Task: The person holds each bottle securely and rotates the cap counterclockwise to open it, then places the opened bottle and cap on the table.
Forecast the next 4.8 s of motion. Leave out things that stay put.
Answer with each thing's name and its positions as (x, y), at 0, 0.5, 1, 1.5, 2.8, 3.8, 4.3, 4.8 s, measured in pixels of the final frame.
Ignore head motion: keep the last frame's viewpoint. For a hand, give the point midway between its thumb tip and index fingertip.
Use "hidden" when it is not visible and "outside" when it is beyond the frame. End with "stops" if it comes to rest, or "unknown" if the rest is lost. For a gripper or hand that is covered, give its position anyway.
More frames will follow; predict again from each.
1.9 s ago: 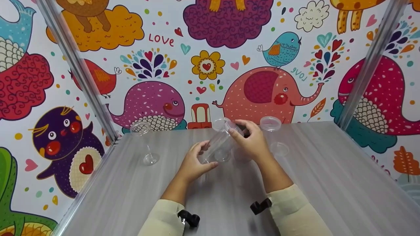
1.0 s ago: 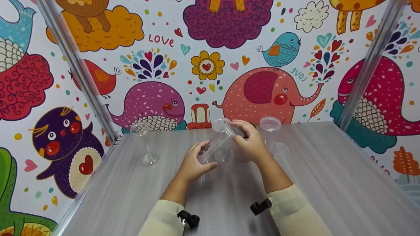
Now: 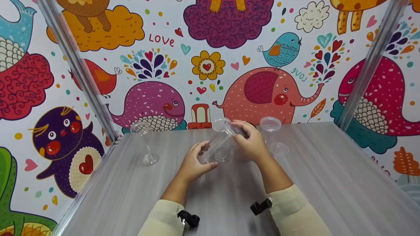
clear plastic bottle: (218, 144) (218, 144) (218, 144) (218, 144) (218, 144) (201, 135) (186, 133) (172, 136)
clear screw cap: (234, 129) (234, 128) (235, 129) (234, 129) (235, 128) (239, 125) (242, 124) (251, 126)
left hand: (214, 155) (214, 155) (215, 156) (214, 155) (215, 156) (200, 147) (186, 145) (174, 149)
right hand: (232, 133) (231, 130) (230, 131) (231, 133) (232, 130) (238, 125) (239, 127) (251, 127)

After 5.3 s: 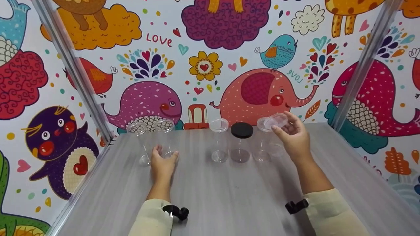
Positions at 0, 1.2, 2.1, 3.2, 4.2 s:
clear screw cap: (276, 121) (294, 149) (293, 148) hidden (294, 148)
left hand: (167, 152) (163, 153) (160, 152) (197, 149) (217, 151)
right hand: (278, 121) (298, 147) (297, 149) (290, 126) (260, 124)

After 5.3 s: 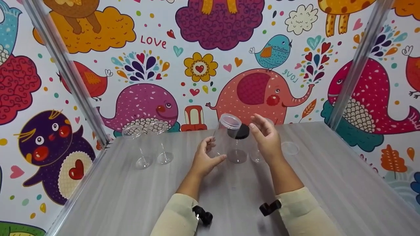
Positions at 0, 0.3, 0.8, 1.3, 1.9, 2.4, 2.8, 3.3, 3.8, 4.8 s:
clear plastic bottle: (222, 139) (228, 138) (233, 140) stops
clear screw cap: (230, 121) (239, 121) (248, 123) stops
left hand: (220, 149) (225, 149) (230, 150) stops
right hand: (252, 122) (248, 122) (244, 124) (244, 126) (246, 128) (247, 126) (246, 128) stops

